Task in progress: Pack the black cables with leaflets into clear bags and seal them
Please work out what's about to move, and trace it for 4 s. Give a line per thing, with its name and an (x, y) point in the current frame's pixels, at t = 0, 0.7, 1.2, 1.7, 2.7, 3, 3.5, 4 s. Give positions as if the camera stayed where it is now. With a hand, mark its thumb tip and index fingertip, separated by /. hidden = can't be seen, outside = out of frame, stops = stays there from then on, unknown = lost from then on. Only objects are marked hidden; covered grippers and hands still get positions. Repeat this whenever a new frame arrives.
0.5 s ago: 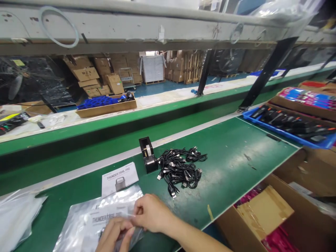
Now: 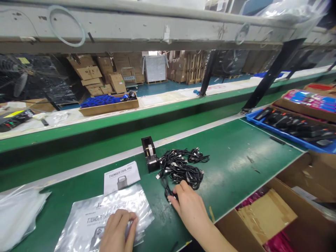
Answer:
white Thunder Trail Pro leaflet: (109, 226) (106, 227) (112, 225) (114, 224) (96, 205) (122, 216) (126, 211) (131, 210)
clear plastic bag: (102, 222) (102, 223) (101, 225) (110, 221) (91, 201) (122, 213) (125, 210) (130, 209)
coiled black cable: (169, 192) (148, 219) (126, 218) (117, 215) (99, 208) (123, 223) (128, 217) (132, 214)
right hand: (174, 196)/(176, 195) (159, 220)/(153, 219) (131, 217)/(126, 218) (64, 247)/(74, 237) (126, 229)/(119, 208) (132, 203)/(131, 184) (135, 191)/(130, 188) (152, 176)/(140, 176)

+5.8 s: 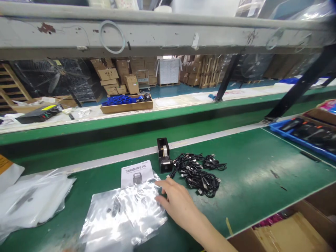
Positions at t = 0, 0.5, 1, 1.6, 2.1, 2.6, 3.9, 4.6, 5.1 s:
white Thunder Trail Pro leaflet: (137, 174) (137, 174) (137, 174) (137, 174) (136, 173) (149, 207) (176, 203) (169, 217) (131, 224)
clear plastic bag: (125, 212) (121, 210) (119, 221) (125, 213) (122, 213) (122, 213) (127, 213) (131, 212) (131, 214)
right hand: (160, 199)/(154, 184) (128, 225)/(131, 204) (148, 203)/(147, 211) (144, 182)/(137, 174) (144, 177)/(143, 179) (159, 196)/(162, 175) (184, 194)/(183, 198) (176, 208)/(176, 214) (156, 210)/(157, 212)

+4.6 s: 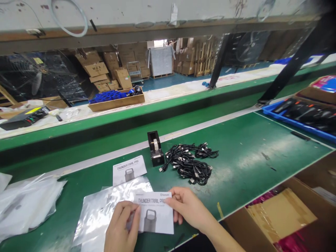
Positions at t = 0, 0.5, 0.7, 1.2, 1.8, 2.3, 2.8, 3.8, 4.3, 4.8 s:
white Thunder Trail Pro leaflet: (153, 212) (115, 223) (115, 219) (113, 221) (116, 221) (115, 225) hidden (135, 218) (138, 220) (115, 234)
clear plastic bag: (113, 211) (112, 214) (114, 212) (113, 214) (114, 215) (106, 223) hidden (132, 216) (133, 216) (106, 232)
coiled black cable: (167, 162) (167, 162) (168, 160) (155, 196) (156, 203) (127, 223) outside (144, 217) (146, 220) (120, 230)
left hand: (139, 210)/(140, 211) (143, 211)/(145, 213) (145, 206)/(146, 210) (144, 207)/(147, 208) (141, 205)/(141, 206) (123, 200)/(124, 202) unknown
right hand: (165, 201)/(166, 205) (146, 204)/(147, 205) (163, 178)/(158, 174) (161, 192)/(160, 183) (160, 203)/(157, 199) (126, 234)/(130, 224) (111, 250)/(119, 235) (146, 186)/(141, 184) (156, 182)/(145, 177) (154, 150)/(153, 155)

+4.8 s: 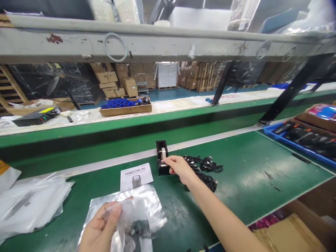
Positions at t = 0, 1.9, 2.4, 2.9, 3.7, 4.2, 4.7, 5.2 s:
white Thunder Trail Pro leaflet: (136, 177) (136, 177) (130, 178) (158, 227) (166, 201) (164, 218) (130, 216) (128, 209)
clear plastic bag: (121, 210) (121, 210) (121, 210) (121, 210) (124, 215) (127, 215) (131, 210) (133, 207)
right hand: (164, 157)/(162, 162) (138, 187)/(134, 175) (139, 179)/(137, 183) (172, 211)/(174, 214) (181, 198)/(181, 209) (175, 212)/(182, 227) (155, 210)/(153, 214) (207, 172)/(206, 177)

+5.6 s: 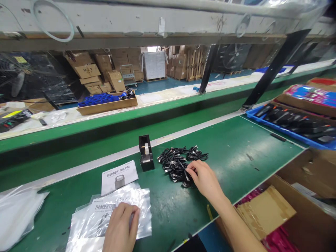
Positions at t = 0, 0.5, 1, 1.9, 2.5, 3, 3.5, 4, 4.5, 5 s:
white Thunder Trail Pro leaflet: (109, 216) (111, 216) (113, 219) outside (135, 221) (136, 221) (131, 221) (126, 216) (123, 216) (118, 216)
clear plastic bag: (109, 216) (110, 217) (112, 217) (116, 250) (134, 221) (134, 220) (130, 221) (124, 220) (122, 219) (117, 220)
coiled black cable: (188, 176) (148, 210) (134, 207) outside (131, 236) (132, 228) (130, 232) (125, 232) (123, 230) (117, 229)
black tape dispenser: (146, 153) (146, 153) (146, 153) (146, 153) (146, 153) (146, 153) (146, 153) (142, 156) (139, 156) (139, 156)
left hand: (140, 210)/(140, 215) (137, 209)/(137, 212) (136, 217)/(137, 219) (111, 217)/(118, 208) (124, 202)/(125, 199) (99, 197)/(112, 188) (121, 204)/(121, 203) (118, 204)/(120, 201) (114, 205)/(116, 200) (112, 205)/(115, 201)
right hand: (191, 168)/(190, 171) (155, 205)/(153, 211) (143, 206)/(137, 206) outside/(115, 245) (143, 185)/(139, 189) (153, 192)/(139, 201) (145, 157)/(149, 160) (141, 160)/(145, 166) (139, 165)/(142, 173) (129, 216)/(129, 200)

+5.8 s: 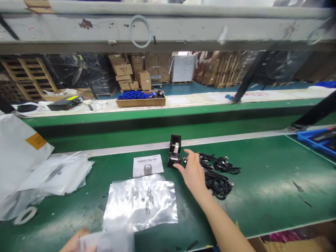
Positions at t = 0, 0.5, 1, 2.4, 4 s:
white Thunder Trail Pro leaflet: (148, 166) (148, 166) (144, 168) (189, 197) hidden
clear plastic bag: (141, 203) (141, 203) (141, 203) (146, 193) hidden
right hand: (179, 165)/(186, 152) (152, 175)/(145, 169) (153, 167)/(152, 171) (201, 192)/(196, 193) (201, 177)/(194, 175)

